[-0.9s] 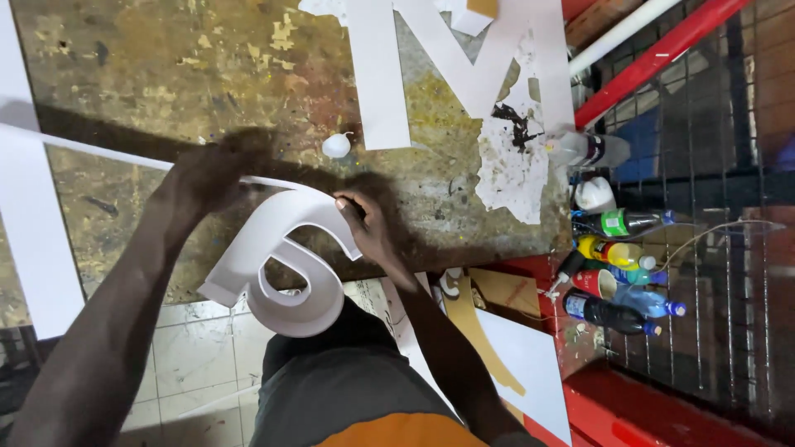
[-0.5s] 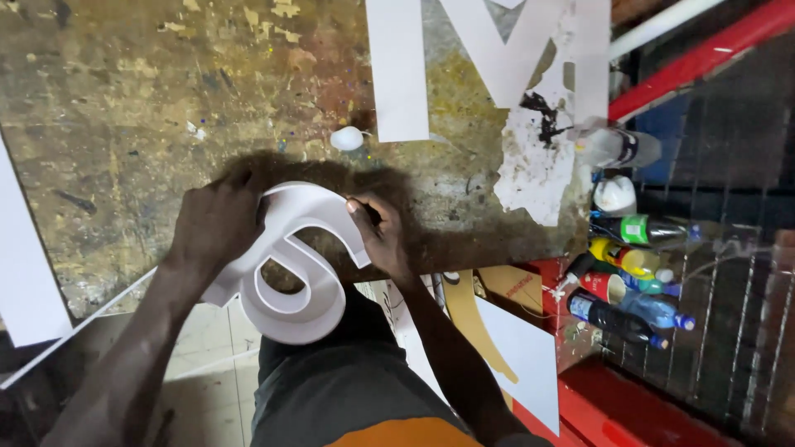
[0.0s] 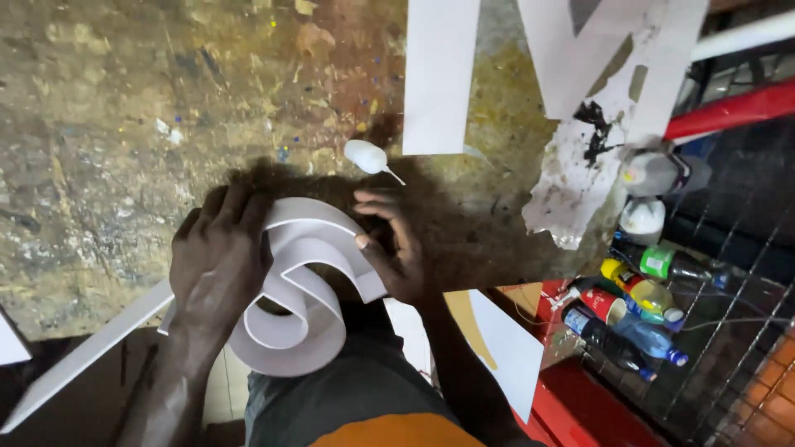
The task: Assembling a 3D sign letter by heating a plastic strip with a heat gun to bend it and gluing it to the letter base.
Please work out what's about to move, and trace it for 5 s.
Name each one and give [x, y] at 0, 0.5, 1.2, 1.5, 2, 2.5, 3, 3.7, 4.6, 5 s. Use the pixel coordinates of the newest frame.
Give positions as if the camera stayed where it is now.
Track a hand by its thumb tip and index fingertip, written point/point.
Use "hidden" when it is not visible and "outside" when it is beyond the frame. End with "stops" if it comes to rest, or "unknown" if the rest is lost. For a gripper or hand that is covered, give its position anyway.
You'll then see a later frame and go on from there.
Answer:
white 3D letter a: [291, 263] [291, 254] [292, 254] [291, 253] [294, 258] [286, 281] [277, 277] [279, 259] stops
long white plastic strip: [143, 310] [144, 277] [143, 288] [143, 288] [133, 299] [126, 319] [115, 326] [106, 309] [103, 300] [108, 303]
small white glue bottle: [366, 156] [366, 156] [366, 156] [366, 156] [366, 156] [366, 156] [380, 216] [341, 258] [347, 253] [339, 265]
left hand: [256, 228]/[266, 201] [257, 220]/[279, 205] [272, 236]/[279, 201] [276, 233]/[280, 200] [301, 210]/[281, 199] [296, 210]/[285, 198] [298, 203]/[283, 187] [298, 194]/[290, 168] [300, 191]/[292, 165] [297, 192]/[296, 172]
right hand: [356, 238]/[355, 208] [355, 222]/[357, 201] [339, 227]/[341, 203] [339, 221]/[335, 184] [354, 220]/[366, 170] [357, 189]/[412, 137] [367, 232]/[386, 203] [309, 263]/[332, 242] [316, 246]/[335, 239] [307, 256]/[332, 243]

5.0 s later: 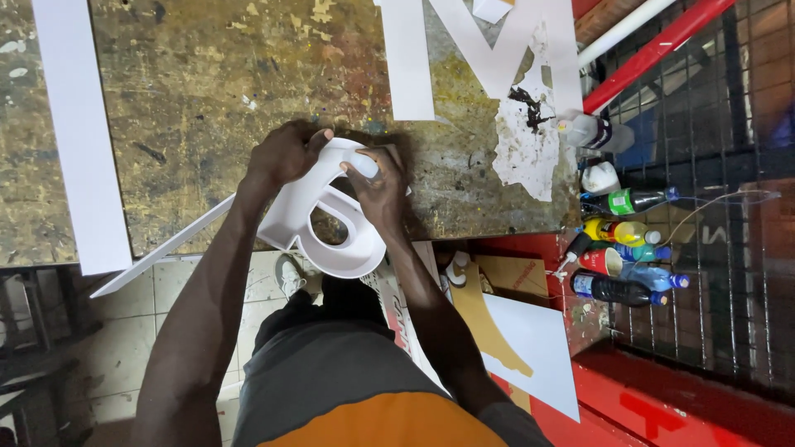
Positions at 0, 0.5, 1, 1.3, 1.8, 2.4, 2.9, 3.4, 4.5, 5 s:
white 3D letter a: [319, 196] [321, 197] [320, 200] [324, 198] [340, 199] [338, 196] [340, 179] [342, 166] [348, 191] [361, 169]
long white plastic strip: [199, 225] [204, 223] [204, 228] [202, 223] [230, 201] [215, 246] [236, 190] [242, 166] [240, 235] [247, 285]
small white glue bottle: [361, 163] [416, 147] [353, 95] stops
left hand: [330, 128]/[326, 136] [328, 129]/[325, 144] [329, 134]/[324, 139] [324, 131]/[322, 136] [355, 131]/[349, 139] [330, 140]/[323, 149] [333, 145]/[322, 152] [339, 154]/[324, 158] [341, 137]/[326, 146] [340, 119]/[330, 122]
right hand: [339, 164]/[356, 154] [409, 144]/[431, 144] [340, 100]/[345, 90] [353, 124]/[363, 109] [370, 142]/[361, 138] [368, 152]/[361, 147] [373, 160]/[364, 155] [377, 137]/[367, 140] [378, 142]/[371, 136] [392, 118]/[386, 105]

